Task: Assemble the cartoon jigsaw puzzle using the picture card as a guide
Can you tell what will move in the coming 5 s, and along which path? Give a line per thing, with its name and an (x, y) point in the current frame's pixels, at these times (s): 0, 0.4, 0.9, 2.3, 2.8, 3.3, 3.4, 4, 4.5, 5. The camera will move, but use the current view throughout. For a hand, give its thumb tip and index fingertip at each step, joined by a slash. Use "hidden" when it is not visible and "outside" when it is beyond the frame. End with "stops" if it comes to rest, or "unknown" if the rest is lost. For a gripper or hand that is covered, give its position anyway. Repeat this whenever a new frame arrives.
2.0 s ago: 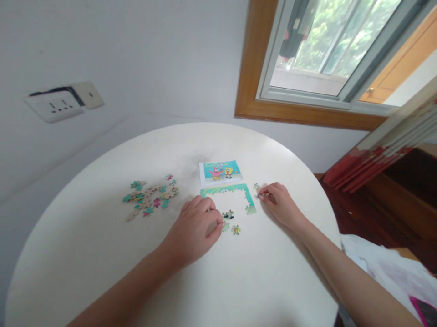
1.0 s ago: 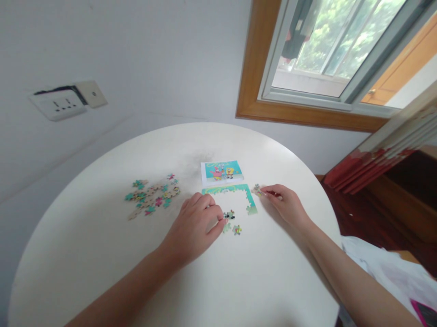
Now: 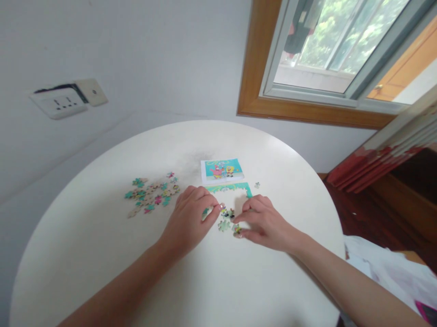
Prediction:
yellow and pink puzzle piece: (223, 207) (221, 208) (221, 209) (214, 202) (216, 204) (214, 212) (214, 213) (215, 214) (217, 207) (218, 205)
yellow cartoon puzzle piece: (236, 229) (239, 232) (241, 228) (225, 203) (227, 202) (228, 206) (228, 206) (229, 208) (228, 199) (228, 198)
left hand: (218, 205)/(216, 210) (217, 204)/(215, 211) (216, 205)/(215, 212) (208, 198)/(208, 205) (210, 200)/(210, 209) (214, 208)/(209, 211) (214, 209)/(208, 212) (214, 209)/(211, 212) (214, 202)/(211, 207) (213, 201)/(214, 204)
right hand: (239, 237)/(235, 224) (239, 235)/(238, 227) (239, 236)/(240, 222) (224, 198)/(225, 201) (227, 197)/(225, 197) (232, 200)/(225, 201) (231, 200)/(224, 202) (231, 201)/(224, 206) (230, 198)/(224, 196) (228, 197)/(227, 197)

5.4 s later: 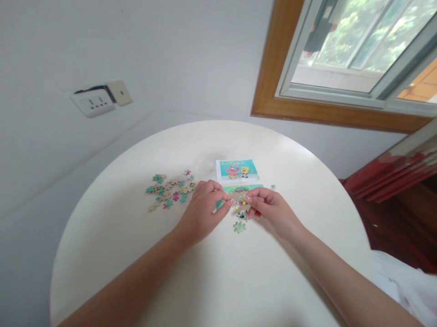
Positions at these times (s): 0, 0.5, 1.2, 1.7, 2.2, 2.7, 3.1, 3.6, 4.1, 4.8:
yellow and pink puzzle piece: (234, 203) (232, 217) stops
yellow cartoon puzzle piece: (246, 199) (253, 195) (247, 208) (234, 204) (231, 202) (235, 206) (236, 207) (237, 206) (237, 204) (233, 208)
left hand: (230, 201)/(229, 203) (229, 214)/(227, 215) (239, 222)/(236, 212) (229, 204)/(229, 206) (226, 199)/(225, 206) (231, 202)/(229, 211) (233, 202)/(229, 213) (233, 203)/(230, 214) (232, 202)/(231, 213) (228, 206)/(228, 211)
right hand: (242, 198)/(244, 202) (256, 195)/(253, 194) (250, 204)/(246, 206) (242, 213)/(243, 213) (235, 232)/(239, 224) (240, 213)/(242, 211) (240, 213)/(244, 208) (240, 212)/(242, 209) (242, 209)/(239, 205) (249, 211)/(244, 210)

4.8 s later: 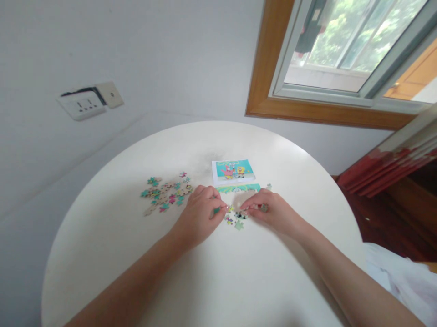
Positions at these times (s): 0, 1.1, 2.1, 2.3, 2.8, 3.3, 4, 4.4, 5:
yellow and pink puzzle piece: (229, 220) (229, 220) (238, 200) (238, 200) (238, 196) (242, 195) (250, 200) hidden hidden
yellow cartoon puzzle piece: (230, 209) (226, 205) (230, 196) (231, 197) (229, 194) (229, 196) (230, 211) stops
left hand: (226, 207)/(226, 212) (221, 201)/(220, 207) (225, 195)/(228, 203) (226, 196)/(229, 203) (224, 195)/(228, 199) (223, 198)/(226, 200) (225, 209)/(225, 211) stops
right hand: (246, 211)/(241, 211) (229, 224)/(229, 217) (237, 199)/(238, 198) (237, 198)/(234, 198) (240, 197)/(233, 195) (246, 195)/(238, 194) (252, 198)/(249, 199) (247, 207)/(241, 206) (251, 207)/(245, 208)

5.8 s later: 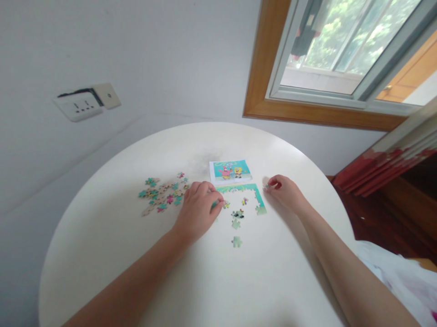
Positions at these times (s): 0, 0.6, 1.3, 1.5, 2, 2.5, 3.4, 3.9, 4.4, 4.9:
pale blue-green patterned puzzle piece: (266, 187) (241, 202) (235, 204) (233, 206) (231, 214) stops
left hand: (221, 202)/(222, 203) (223, 201)/(223, 201) (233, 205)/(231, 205) (230, 206)/(229, 206) (225, 208)/(225, 211) (227, 207)/(227, 207) (225, 217)/(228, 210) (226, 215)/(229, 212) (215, 198)/(221, 194) (223, 211)/(226, 206)
right hand: (267, 188)/(268, 186) (242, 201)/(237, 202) (238, 201)/(232, 204) (238, 203)/(231, 204) (243, 217)/(238, 220) (242, 217)/(238, 221) (243, 218)/(237, 221) (242, 217)/(237, 221) (243, 218)/(238, 221) (254, 202)/(244, 203)

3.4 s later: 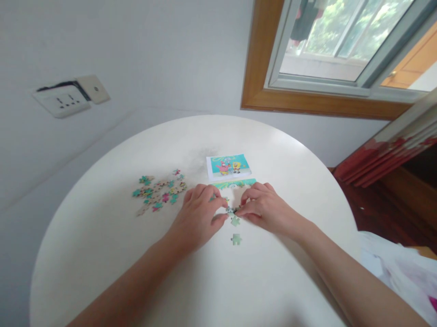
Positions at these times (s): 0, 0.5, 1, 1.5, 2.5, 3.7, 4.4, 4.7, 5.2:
left hand: (223, 214)/(226, 207) (224, 212)/(227, 209) (212, 195)/(218, 191) (221, 208)/(224, 203) (224, 215)/(226, 209) (218, 205)/(224, 196) (220, 205)/(223, 200) (221, 203)/(223, 197) (222, 200)/(228, 192)
right hand: (242, 215)/(236, 218) (241, 214)/(236, 218) (242, 215)/(236, 218) (253, 199)/(243, 200) (248, 210)/(246, 212) (239, 244)/(239, 241) (254, 199)/(242, 194) (252, 197)/(245, 196) (253, 196)/(248, 198)

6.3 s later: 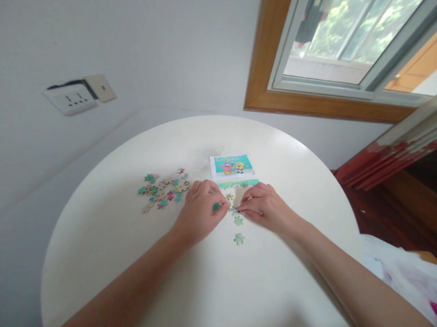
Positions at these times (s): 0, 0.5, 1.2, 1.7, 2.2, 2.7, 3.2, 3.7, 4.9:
yellow and pink puzzle piece: (229, 205) (223, 201) (220, 194) (220, 195) (221, 194) (226, 194) (235, 199) (233, 205) (228, 208)
yellow cartoon puzzle piece: (230, 197) (230, 197) (230, 196) (228, 198) (228, 196) (240, 190) (242, 199) (240, 205) (232, 204)
left hand: (224, 203)/(225, 205) (221, 198)/(220, 201) (215, 193)/(215, 196) (215, 193)/(216, 196) (214, 192)/(215, 195) (224, 195)/(224, 196) (234, 199)/(236, 196) (235, 209)/(231, 206) (226, 214)/(223, 209)
right hand: (244, 211)/(238, 213) (241, 213)/(238, 212) (234, 199)/(228, 196) (235, 200)/(228, 198) (235, 198)/(228, 198) (244, 196)/(239, 191) (239, 197)/(236, 198) (234, 203)/(237, 200) (240, 210)/(234, 213)

